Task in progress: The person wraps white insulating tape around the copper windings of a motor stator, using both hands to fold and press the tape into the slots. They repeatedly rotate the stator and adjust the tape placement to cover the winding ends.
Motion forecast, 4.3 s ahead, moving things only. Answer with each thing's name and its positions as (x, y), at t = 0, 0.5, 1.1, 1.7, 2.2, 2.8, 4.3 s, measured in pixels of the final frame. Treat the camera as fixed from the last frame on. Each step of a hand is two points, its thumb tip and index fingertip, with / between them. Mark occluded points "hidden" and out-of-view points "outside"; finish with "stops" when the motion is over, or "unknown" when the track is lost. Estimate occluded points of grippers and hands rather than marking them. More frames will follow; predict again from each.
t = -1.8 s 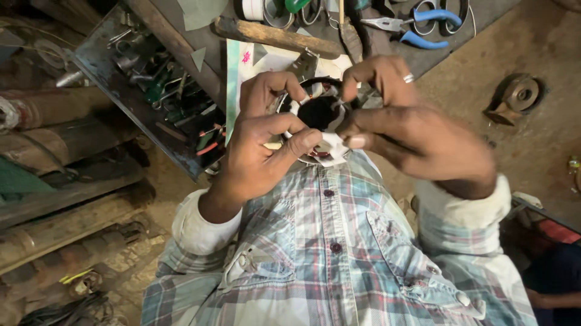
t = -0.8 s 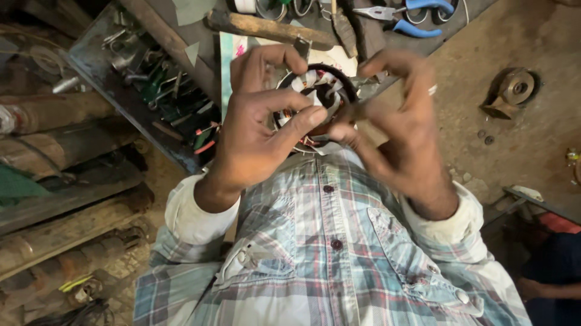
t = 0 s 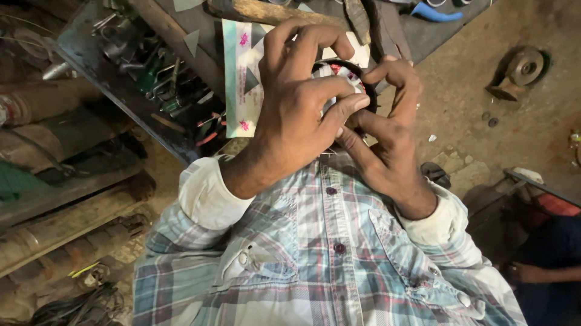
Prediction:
motor stator with copper windings: (334, 101) (359, 88) (389, 83) (389, 83) (389, 83) (389, 83) (355, 93)
white insulating tape strip: (354, 95) (365, 127) (380, 170) (371, 129) (357, 155) (361, 151) (332, 139)
left hand: (362, 105)/(345, 100) (380, 163)/(355, 144) (347, 181)/(339, 171) (360, 144)/(354, 137) (335, 168)/(333, 163) (340, 166)/(336, 167) (315, 148)/(317, 135)
right hand: (336, 134)/(351, 129) (344, 160)/(355, 148) (375, 218)/(386, 216) (373, 172)/(381, 165) (363, 179)/(376, 181) (367, 181)/(382, 174) (344, 154)/(347, 142)

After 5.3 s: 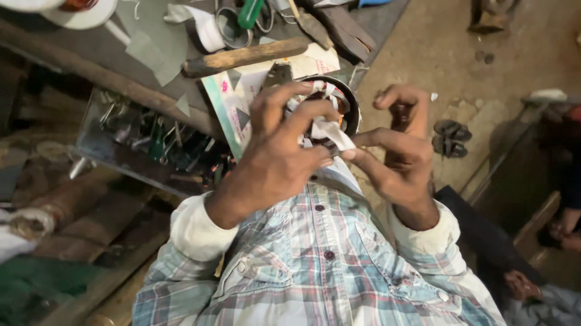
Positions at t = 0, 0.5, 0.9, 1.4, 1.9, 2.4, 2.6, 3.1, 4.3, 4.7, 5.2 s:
motor stator with copper windings: (321, 110) (321, 110) (313, 109) (315, 106) (309, 112) (310, 117) (315, 118) (315, 115) (319, 115) (318, 114) (323, 115)
white insulating tape strip: (332, 135) (325, 110) (319, 111) (316, 121) (305, 104) (313, 115) (314, 123) (319, 140) (341, 199) (322, 140) (339, 138)
left hand: (333, 164)/(329, 156) (296, 138)/(306, 121) (318, 147)/(316, 130) (314, 151)/(311, 137) (307, 142)/(305, 130) (308, 138)/(303, 130) (310, 148)/(302, 140) (313, 158)/(312, 150) (320, 132)/(315, 131) (327, 124)/(316, 120) (336, 144)/(327, 137)
right hand: (341, 158)/(351, 144) (332, 125)/(346, 114) (325, 136)/(334, 124) (324, 145)/(331, 134) (313, 116)/(320, 108) (345, 104)/(355, 81) (356, 105)/(365, 90) (328, 126)/(326, 111) (366, 252)/(392, 244) (330, 166)/(340, 140) (326, 163)/(333, 151)

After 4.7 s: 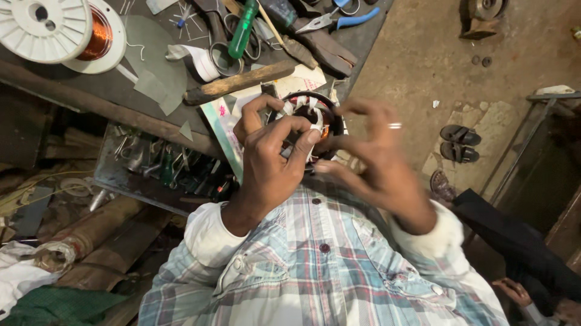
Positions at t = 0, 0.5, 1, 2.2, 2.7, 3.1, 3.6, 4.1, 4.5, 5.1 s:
white insulating tape strip: (314, 149) (330, 146) (315, 138) (359, 206) (402, 177) (406, 110) (420, 111) (360, 196) (367, 215) (320, 190)
left hand: (317, 134)/(307, 131) (328, 151)/(318, 146) (312, 156)/(299, 140) (306, 134)/(305, 122) (327, 179)/(327, 162) (310, 174)/(322, 134) (345, 157)/(346, 137) (372, 195)/(376, 199) (396, 237)/(398, 253) (322, 180)/(315, 171)
right hand: (324, 172)/(331, 147) (321, 171)/(326, 158) (311, 142)/(324, 136) (420, 271)/(431, 264) (482, 201)/(477, 207) (473, 112)/(447, 90) (498, 100)/(450, 110) (394, 130)/(385, 125) (347, 161)/(340, 146) (341, 147)/(329, 145)

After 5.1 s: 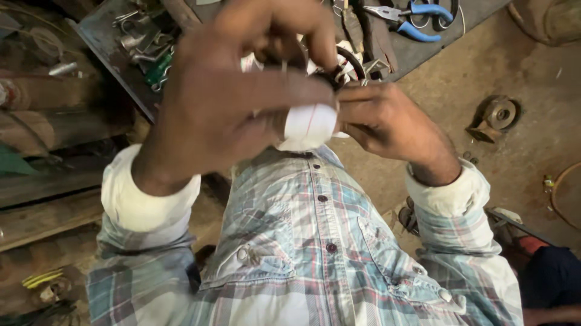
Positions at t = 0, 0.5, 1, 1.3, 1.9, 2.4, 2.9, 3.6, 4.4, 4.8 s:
motor stator with copper windings: (340, 69) (340, 69) (340, 69) (340, 69) (340, 69) (340, 69) (330, 69) (336, 62) (336, 61) (339, 54)
white insulating tape strip: (309, 127) (315, 102) (294, 123) (305, 144) (337, 193) (414, 163) (388, 84) (393, 97) (396, 94) (399, 90)
left hand: (315, 120)/(316, 102) (326, 97)/(324, 72) (279, 97)/(287, 57) (278, 122)/(302, 82) (348, 164)/(359, 146) (410, 196)/(406, 183) (321, 113)/(296, 62) (319, 139)/(293, 73) (315, 132)/(296, 66) (327, 135)/(299, 63)
right hand: (336, 131)/(327, 121) (338, 136)/(338, 113) (308, 148)/(323, 123) (316, 147)/(319, 124) (341, 125)/(343, 114) (342, 122)/(340, 105) (384, 66)/(366, 86) (399, 78)/(377, 107) (400, 74)/(379, 107) (401, 70)/(380, 105)

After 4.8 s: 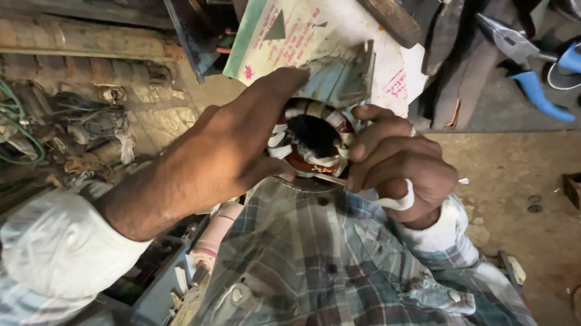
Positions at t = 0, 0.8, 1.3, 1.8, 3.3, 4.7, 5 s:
motor stator with copper windings: (318, 130) (311, 133) (317, 123) (314, 136) (319, 133) (301, 138) (312, 134)
white insulating tape strip: (387, 201) (385, 201) (391, 201) (394, 201) (397, 188) (316, 208) (295, 224)
left hand: (292, 178)/(295, 83) (295, 176)/(297, 163) (332, 161)/(321, 159) (291, 170)/(269, 93) (289, 197)/(295, 132) (274, 178)/(289, 158) (287, 181)/(291, 168)
right hand: (393, 196)/(368, 187) (397, 196)/(367, 187) (398, 194)/(371, 186) (406, 197)/(375, 188) (428, 179)/(398, 172) (318, 180)/(336, 171) (260, 216)/(290, 199)

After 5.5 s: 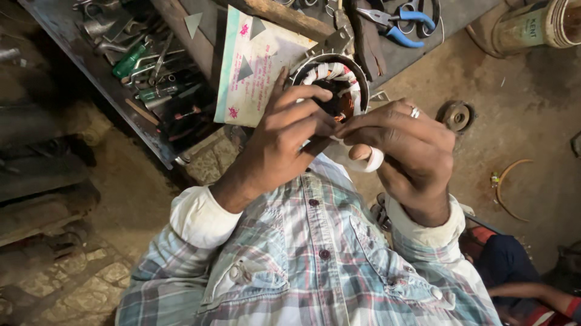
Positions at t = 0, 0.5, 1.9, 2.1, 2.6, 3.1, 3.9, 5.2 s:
motor stator with copper windings: (330, 93) (325, 93) (329, 92) (327, 94) (327, 97) (328, 99) (321, 125) (321, 125)
white insulating tape strip: (361, 163) (403, 166) (348, 125) (355, 128) (411, 143) (371, 132) (385, 154) (320, 164)
left hand: (328, 140)/(328, 132) (324, 110)/(329, 106) (326, 119)/(331, 111) (327, 122)/(331, 115) (330, 120)/(331, 113) (328, 124)/(331, 118) (309, 220)/(312, 225) (310, 169)/(306, 190)
right hand: (355, 148)/(360, 135) (447, 232)/(434, 227) (377, 120)/(372, 93) (377, 143)/(370, 117) (461, 149)/(475, 132) (414, 135)/(414, 136) (371, 161)/(370, 134) (359, 166)/(349, 137)

